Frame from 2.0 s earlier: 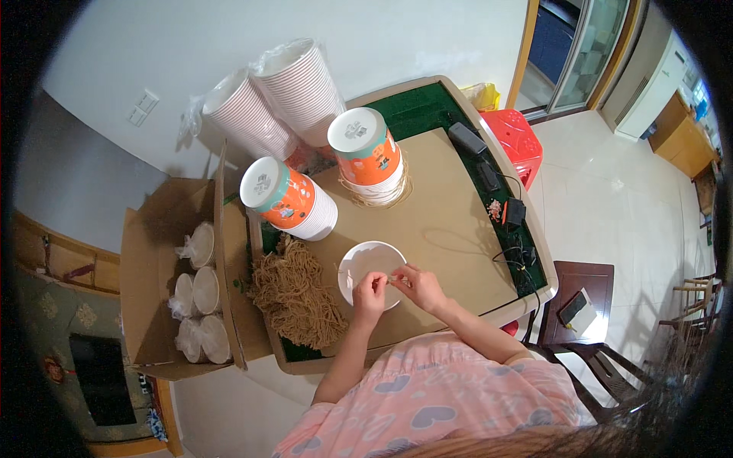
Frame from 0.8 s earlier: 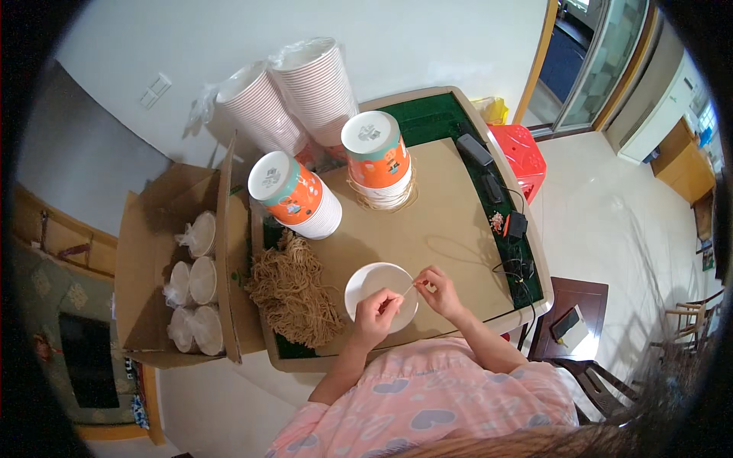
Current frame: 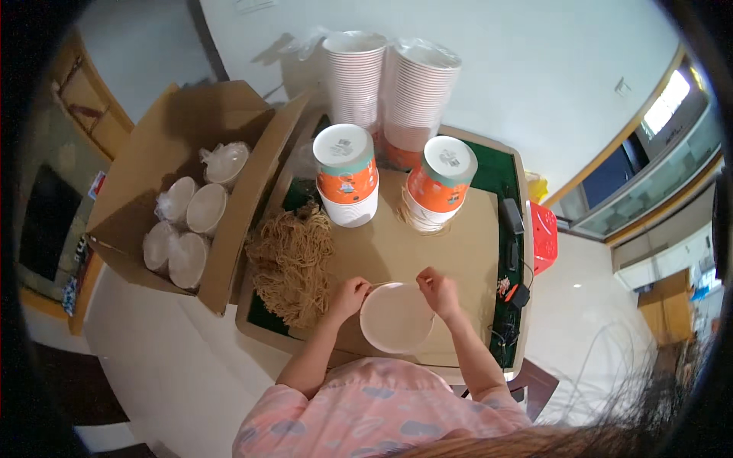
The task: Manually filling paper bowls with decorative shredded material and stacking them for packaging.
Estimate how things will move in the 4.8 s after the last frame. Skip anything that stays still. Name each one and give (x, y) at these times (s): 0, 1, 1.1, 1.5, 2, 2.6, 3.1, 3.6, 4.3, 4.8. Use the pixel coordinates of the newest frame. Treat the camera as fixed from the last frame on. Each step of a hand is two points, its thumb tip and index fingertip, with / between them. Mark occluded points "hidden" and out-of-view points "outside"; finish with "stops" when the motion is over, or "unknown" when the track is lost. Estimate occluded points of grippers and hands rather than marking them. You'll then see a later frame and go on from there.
orange paper bucket: (396, 317) (456, 164) (448, 174) stops
orange paper bucket: (345, 164) (345, 164) (345, 164) (345, 164) (345, 164) (350, 175) (357, 200) (394, 287) stops
piece of twine: hidden hidden hidden hidden hidden hidden hidden hidden (378, 323) (349, 300)
left hand: (367, 286)/(368, 286) (425, 180)/(422, 178) (418, 198)/(416, 196) (414, 191)/(424, 167) (377, 185)/(377, 168) (316, 193)/(317, 194) (317, 184)/(317, 180) (304, 249)/(301, 251) (373, 325)/(372, 324) (314, 298)/(315, 295)
right hand: (422, 281)/(422, 278) (487, 186)/(488, 173) (478, 203)/(477, 190) (487, 198)/(482, 175) (458, 198)/(452, 181) (389, 186)/(385, 188) (412, 190)/(408, 184) (421, 316)/(414, 312) (387, 326)/(379, 325) (464, 308)/(458, 311)

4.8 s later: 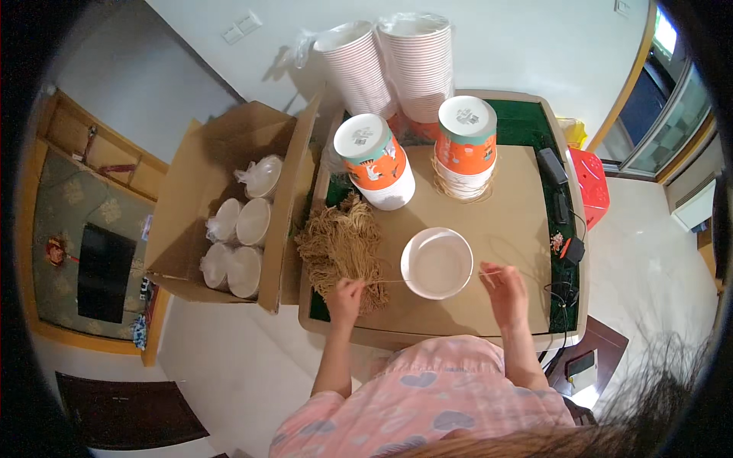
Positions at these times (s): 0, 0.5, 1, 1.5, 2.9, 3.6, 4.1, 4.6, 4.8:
orange paper bucket: (436, 263) (436, 262) (451, 268) (451, 264) stops
piece of twine: (395, 281) (521, 274) (463, 278) (495, 274) stops
left hand: (364, 285)/(365, 281) (398, 271)/(409, 264) (447, 283)/(452, 270) (445, 284)/(453, 267) (461, 284)/(463, 282) (455, 279)/(450, 288) (455, 279)/(455, 290) (455, 286)/(454, 286) (459, 293)/(457, 287)
right hand: (509, 270)/(503, 274) (525, 288)/(526, 271) (468, 279)/(466, 284) (459, 285)/(459, 287) (462, 291)/(460, 292) (461, 288)/(460, 290) (465, 287)/(465, 288) stops

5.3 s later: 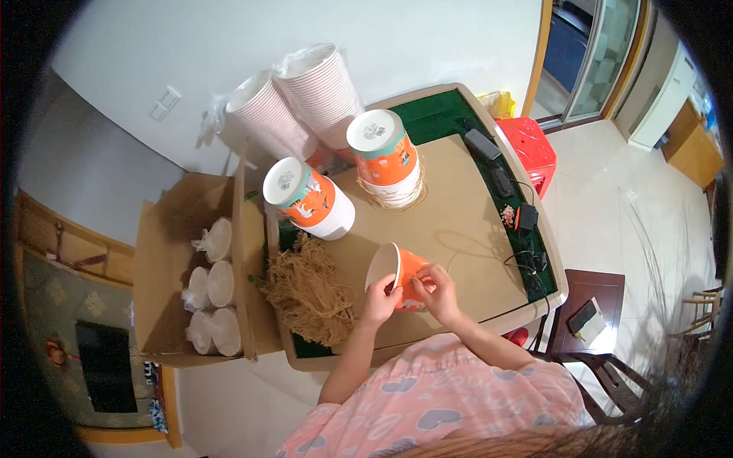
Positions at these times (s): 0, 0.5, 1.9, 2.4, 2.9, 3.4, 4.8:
orange paper bucket: (401, 276) (408, 275) (413, 282) (397, 273) (391, 275) (385, 279) (385, 279)
piece of twine: (449, 262) (450, 262) (457, 255) (444, 261) (445, 260) (435, 270) (435, 267)
left hand: (401, 288)/(401, 280) (397, 291)/(401, 271) (396, 293)/(401, 278) (400, 291)/(403, 274) (406, 286)/(408, 274) (424, 275)/(424, 275) (421, 273)/(416, 263)
right hand: (418, 281)/(421, 278) (417, 285)/(421, 281) (444, 263)/(443, 266) (411, 282)/(415, 276) (414, 280)/(417, 274) (435, 278)/(434, 274) (430, 279)/(430, 272)

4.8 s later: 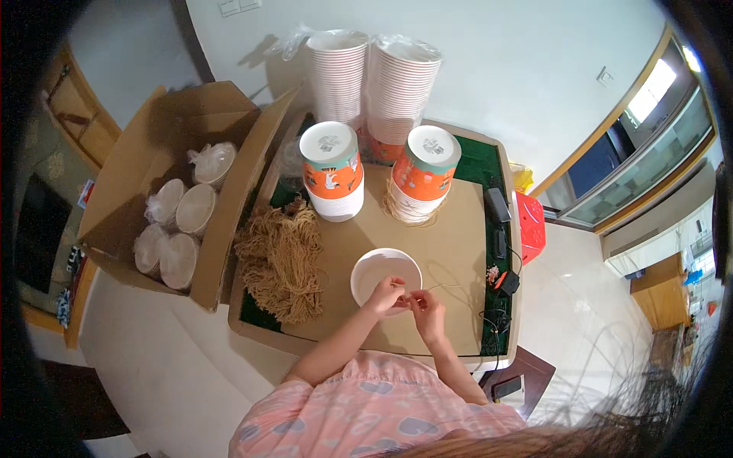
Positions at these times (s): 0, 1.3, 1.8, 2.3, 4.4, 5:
piece of twine: (419, 291) (409, 299) (407, 305) (404, 308) (396, 315) (397, 315)
left hand: (402, 290)/(401, 279) (409, 292)/(408, 296) (406, 307)/(406, 303) (402, 310)/(402, 307) (391, 307)/(397, 313) (392, 303)/(390, 311)
right hand: (412, 300)/(415, 293) (413, 303)/(413, 301) (412, 302)/(410, 302) (408, 304)/(406, 306) (402, 319)/(402, 316) (401, 321)/(403, 317)

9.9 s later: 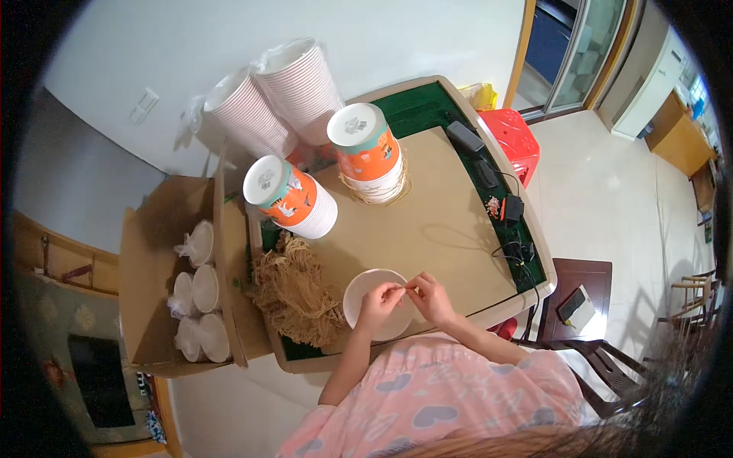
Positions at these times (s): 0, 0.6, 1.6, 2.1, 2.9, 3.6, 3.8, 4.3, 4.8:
orange paper bucket: (378, 302) (378, 302) (384, 298) (406, 258) (390, 252) (347, 260) (372, 263) (382, 261) (380, 261)
piece of twine: (405, 287) (405, 291) (405, 287) (400, 267) (415, 291) (445, 272) (423, 281) (399, 284) (396, 287)
left hand: (397, 290)/(400, 289) (402, 295)/(400, 293) (398, 304)/(399, 302) (381, 285)/(389, 275) (397, 273)/(394, 272) (365, 276)/(362, 273) (374, 279)/(372, 274) (397, 288)/(398, 276) (399, 289)/(400, 277)
right hand: (409, 291)/(410, 288) (410, 293)/(410, 290) (416, 278)/(415, 274) (410, 264)/(404, 257) (427, 293)/(421, 280) (448, 277)/(447, 268) (430, 283)/(429, 282) (405, 283)/(406, 283) (406, 283)/(407, 284)

